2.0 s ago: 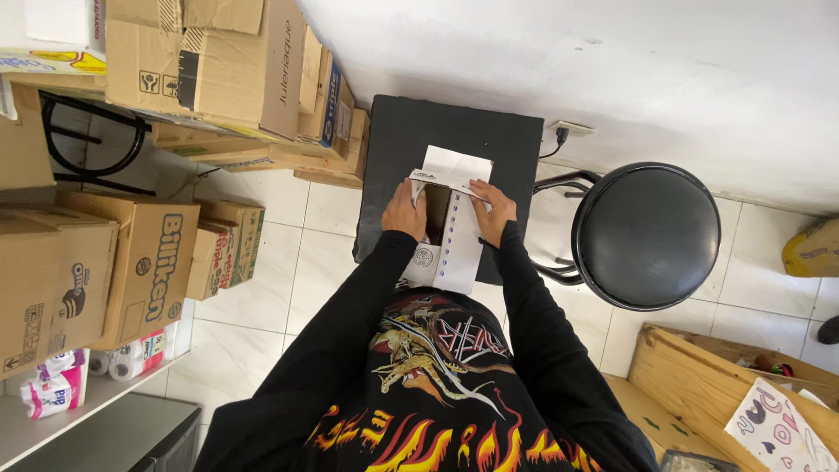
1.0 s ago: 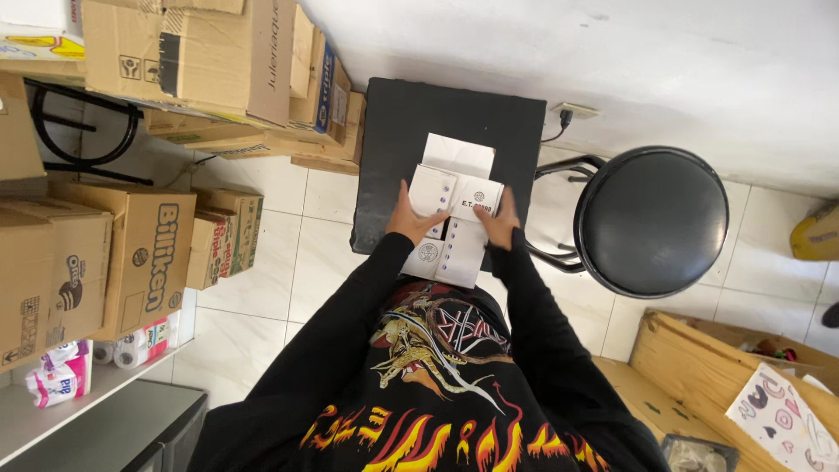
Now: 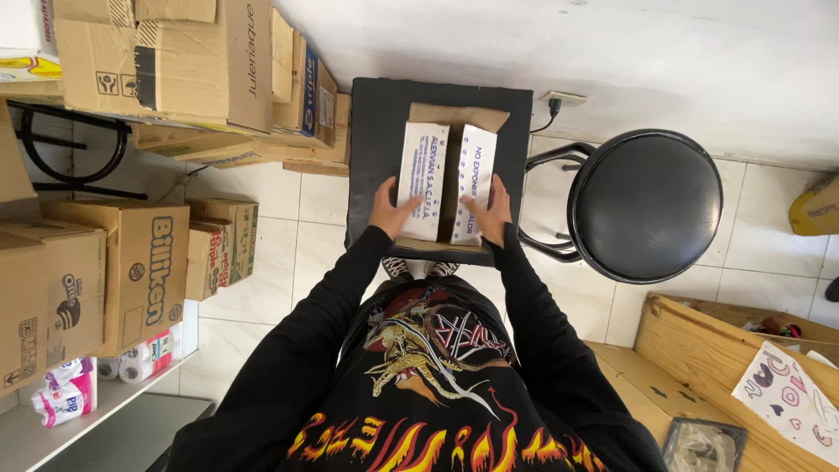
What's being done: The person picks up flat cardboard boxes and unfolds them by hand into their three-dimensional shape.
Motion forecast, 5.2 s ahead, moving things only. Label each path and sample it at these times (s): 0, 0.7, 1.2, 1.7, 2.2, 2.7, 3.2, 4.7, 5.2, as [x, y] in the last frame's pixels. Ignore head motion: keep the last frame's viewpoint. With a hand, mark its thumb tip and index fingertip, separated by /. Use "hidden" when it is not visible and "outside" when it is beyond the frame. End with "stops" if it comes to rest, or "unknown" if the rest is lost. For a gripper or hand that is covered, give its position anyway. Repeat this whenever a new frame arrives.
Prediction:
white Guaymallen cardboard box: [447, 180] [452, 188] [452, 184] [456, 184] [456, 180] [451, 191] [450, 199] [353, 248] [126, 326]
left hand: [425, 199]/[394, 180] [434, 218]/[416, 181] [428, 251]/[430, 215] [424, 212]/[419, 180] [448, 190]/[424, 140] [434, 180]/[413, 149] [404, 180]/[398, 156] [315, 298]/[285, 274] [127, 424]/[77, 368]
right hand: [460, 196]/[497, 174] [481, 208]/[492, 173] [485, 207]/[494, 175] [500, 182]/[493, 167] [474, 166]/[483, 101] [464, 167]/[459, 152] [474, 175]/[470, 159] [373, 245]/[361, 201] [122, 333]/[70, 284]

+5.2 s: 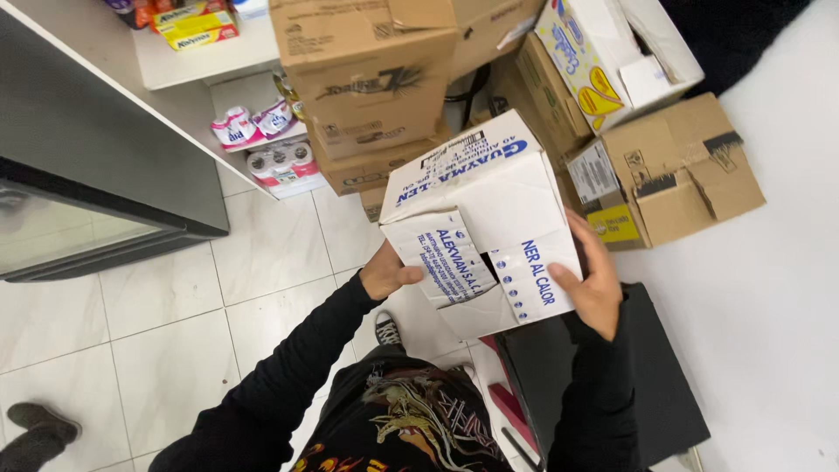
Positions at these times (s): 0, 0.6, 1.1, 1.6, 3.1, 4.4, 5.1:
white Guaymallen cardboard box: [480, 229] outside outside outside outside stops
brown Juleriaque cardboard box: [669, 173] [669, 173] [669, 173] [669, 173] [669, 173] [646, 186] [720, 222]
left hand: [433, 279]/[431, 205] outside/[342, 22] outside/[348, 3] [355, 1]/[370, 40] [497, 249]/[500, 248] [612, 181]/[636, 171] [674, 215]/[664, 213]
right hand: [549, 267]/[565, 214] [450, 20]/outside outside outside [528, 260]/[539, 247] [642, 269]/[655, 258] [702, 260]/[746, 246]

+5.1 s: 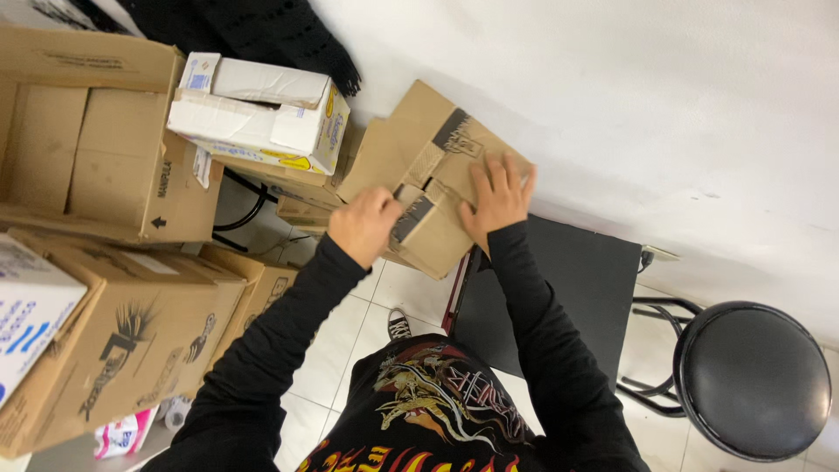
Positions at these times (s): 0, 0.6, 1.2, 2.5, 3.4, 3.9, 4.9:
brown Juleriaque cardboard box: [433, 177] [503, 254] [533, 316] [515, 317] [541, 327] [593, 358] [654, 374]
left hand: [398, 210]/[393, 215] [410, 322]/[408, 331] [437, 292]/[446, 279] [419, 330]/[448, 330] [435, 347]/[457, 335] [437, 323]/[419, 286] [486, 333]/[498, 299]
right hand: [464, 197]/[471, 164] [627, 254]/[626, 246] [653, 408]/[657, 400] [603, 406]/[637, 356] [650, 407]/[654, 409] outside/[657, 450] outside

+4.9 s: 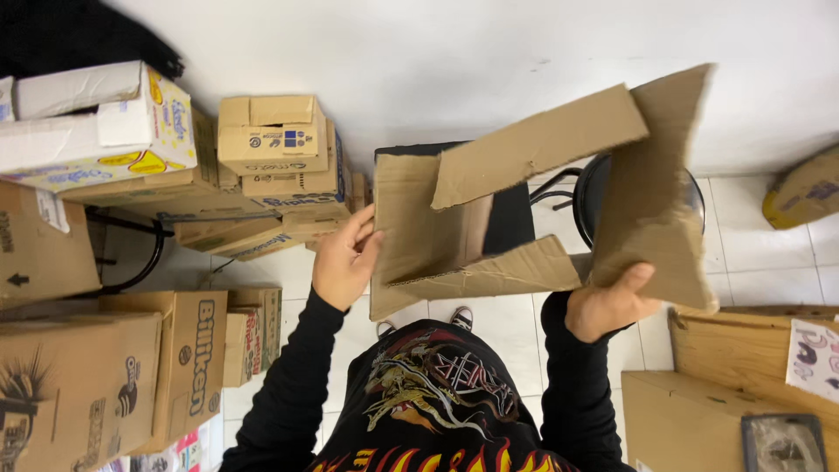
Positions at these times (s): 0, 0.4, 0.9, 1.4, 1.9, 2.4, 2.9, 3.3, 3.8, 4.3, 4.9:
brown Juleriaque cardboard box: [524, 210] [624, 203] [722, 213] [649, 204] [651, 209] [653, 199] stops
small tan Meta cardboard box: [271, 134] [271, 134] [271, 134] [271, 134] [271, 134] [271, 134] [271, 134] [282, 134] [276, 123] [293, 116] [376, 115]
left hand: [376, 237]/[375, 202] [542, 296]/[566, 290] [667, 300]/[680, 294] [624, 280]/[630, 277] [610, 276]/[612, 268] [464, 238]/[457, 223] [325, 213]/[302, 179] [286, 158]/[281, 137] [279, 154]/[279, 139] [306, 159]/[302, 156] [365, 179]/[318, 136]
right hand: [659, 250]/[673, 256] [659, 286]/[654, 257] [689, 270]/[685, 257] [662, 267]/[656, 259] [674, 290]/[660, 287] [503, 286]/[500, 286] [352, 211]/[350, 204] [326, 190]/[323, 183] [329, 161]/[324, 145] [341, 134]/[316, 95] [446, 154]/[431, 142]

